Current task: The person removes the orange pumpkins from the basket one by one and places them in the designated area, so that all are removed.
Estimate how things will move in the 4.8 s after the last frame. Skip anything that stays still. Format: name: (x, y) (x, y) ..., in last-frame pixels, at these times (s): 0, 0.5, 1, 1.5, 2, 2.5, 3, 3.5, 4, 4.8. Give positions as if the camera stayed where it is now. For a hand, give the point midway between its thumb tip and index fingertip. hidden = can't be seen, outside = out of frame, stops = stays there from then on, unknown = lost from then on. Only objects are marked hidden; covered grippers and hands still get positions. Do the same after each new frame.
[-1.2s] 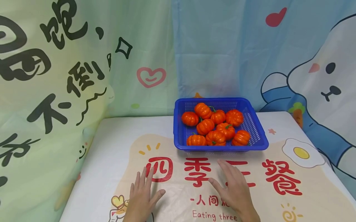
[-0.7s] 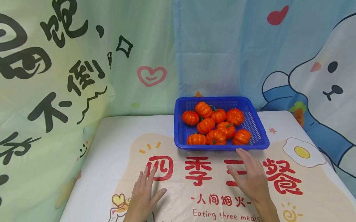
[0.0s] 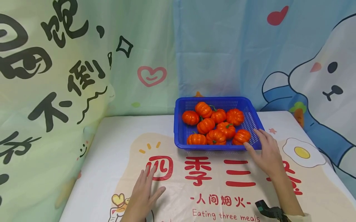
left hand: (165, 173) (168, 167) (171, 162) (179, 147) (185, 133) (194, 120) (199, 117) (205, 103) (210, 105) (209, 111)
right hand: (251, 135) (257, 121) stops

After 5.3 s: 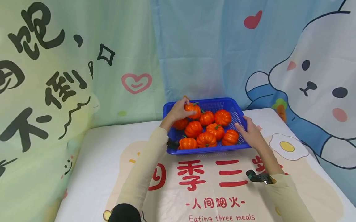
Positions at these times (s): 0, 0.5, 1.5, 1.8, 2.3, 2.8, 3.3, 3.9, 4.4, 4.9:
small orange pumpkin: (192, 111) (191, 108) (146, 144) (131, 147) (116, 144) (110, 141) (108, 139) stops
left hand: (195, 110) (193, 108) (147, 147) (132, 151) (118, 146) (112, 142) (111, 139) stops

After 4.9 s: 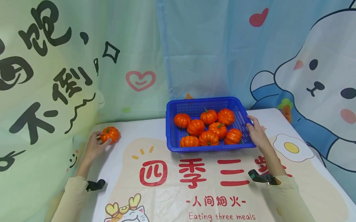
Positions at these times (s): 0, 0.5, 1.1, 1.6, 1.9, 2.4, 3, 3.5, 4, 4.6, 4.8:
left hand: (113, 136) (110, 129) (124, 126) (143, 123) (154, 120) (181, 112) (199, 109) (205, 120) (204, 126) (205, 126) (204, 122)

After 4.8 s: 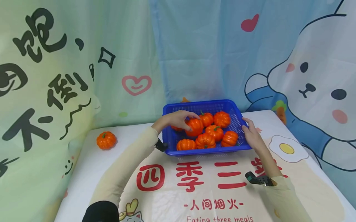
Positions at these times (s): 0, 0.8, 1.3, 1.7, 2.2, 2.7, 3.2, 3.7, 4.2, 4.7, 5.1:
small orange pumpkin: (194, 127) (159, 121) (148, 119) (146, 123) (141, 124) (137, 120) (134, 120) (134, 129) (133, 130) (133, 133) (133, 134)
left hand: (200, 124) (160, 118) (148, 117) (147, 122) (142, 122) (139, 120) (136, 120) (139, 129) (138, 130) (140, 130) (141, 129)

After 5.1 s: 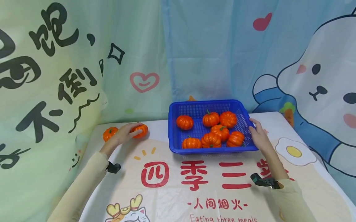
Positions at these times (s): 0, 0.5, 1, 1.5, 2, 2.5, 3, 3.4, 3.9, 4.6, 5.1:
small orange pumpkin: (185, 122) (185, 122) (185, 122) (185, 122) (185, 122) (185, 122) (185, 122) (185, 122) (189, 125) (191, 126) (193, 116)
left hand: (147, 127) (143, 126) (143, 131) (143, 131) (147, 120) (163, 108) (184, 99) (189, 108) (191, 115) (198, 122) (197, 112)

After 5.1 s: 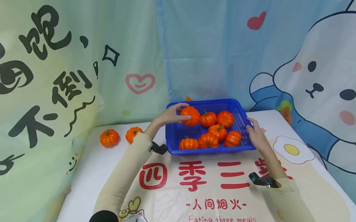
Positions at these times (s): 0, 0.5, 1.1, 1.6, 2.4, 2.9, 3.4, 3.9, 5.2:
small orange pumpkin: (190, 116) (165, 125) (153, 130) (151, 128) (151, 129) (148, 129) (146, 128) (143, 127) (144, 130)
left hand: (194, 113) (166, 121) (155, 127) (153, 126) (154, 127) (152, 128) (149, 126) (145, 125) (145, 124)

